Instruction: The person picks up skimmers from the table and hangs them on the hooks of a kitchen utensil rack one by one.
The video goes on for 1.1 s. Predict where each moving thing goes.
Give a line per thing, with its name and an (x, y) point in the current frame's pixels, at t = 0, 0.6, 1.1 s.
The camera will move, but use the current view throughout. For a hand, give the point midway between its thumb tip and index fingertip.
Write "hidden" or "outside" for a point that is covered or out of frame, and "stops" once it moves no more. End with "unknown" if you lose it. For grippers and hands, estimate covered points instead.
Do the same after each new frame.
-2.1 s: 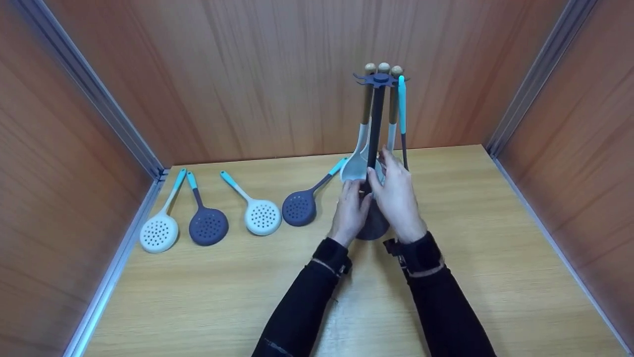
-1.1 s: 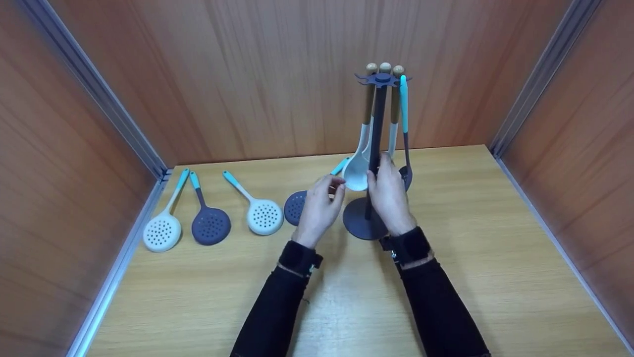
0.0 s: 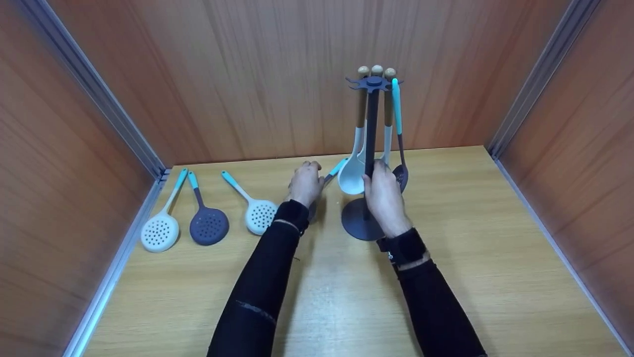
left hand: (317, 175) (312, 184) (309, 186)

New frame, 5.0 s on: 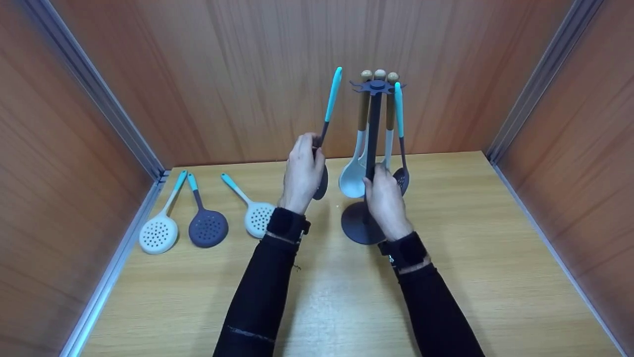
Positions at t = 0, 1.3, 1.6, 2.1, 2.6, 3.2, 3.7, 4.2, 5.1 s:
dark gray skimmer with turquoise handle: (322, 142) (329, 144) (329, 144) (334, 146) (338, 148) (340, 149) stops
left hand: (315, 144) (321, 148) (322, 148) (326, 151) (331, 154) (334, 156) (326, 155) (309, 160) (273, 168)

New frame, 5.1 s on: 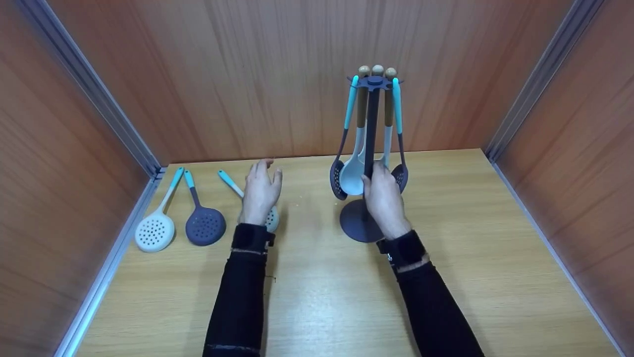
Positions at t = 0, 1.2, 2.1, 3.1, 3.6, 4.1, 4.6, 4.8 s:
white skimmer with turquoise handle: (247, 200) (247, 200) (249, 202) (249, 202) (246, 197) (244, 191) (243, 182) (244, 179)
left hand: (270, 165) (241, 182) (241, 191) (244, 193) (243, 190) (241, 183) (238, 171) (240, 168)

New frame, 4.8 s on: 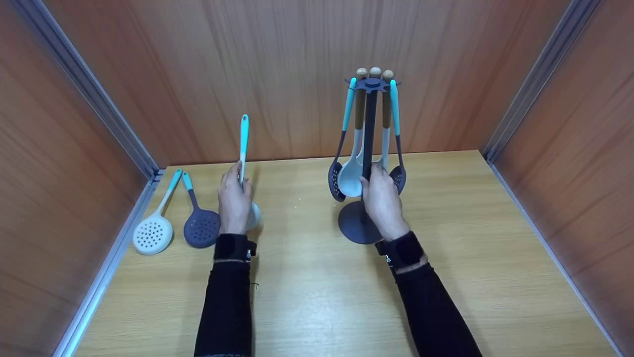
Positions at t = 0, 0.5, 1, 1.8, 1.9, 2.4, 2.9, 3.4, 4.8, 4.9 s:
white skimmer with turquoise handle: (243, 180) (243, 173) (246, 169) (253, 162) (255, 162) (268, 159) (277, 157) (289, 156) (319, 157) (320, 157)
left hand: (238, 170) (240, 167) (243, 163) (253, 155) (254, 155) (265, 153) (276, 151) (286, 151) (316, 154) (317, 154)

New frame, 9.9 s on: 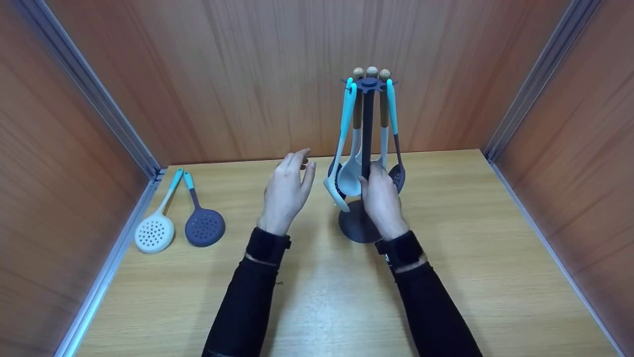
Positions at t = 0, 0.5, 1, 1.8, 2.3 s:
left hand: (307, 157) (290, 159) (268, 162) (238, 171) (222, 175)

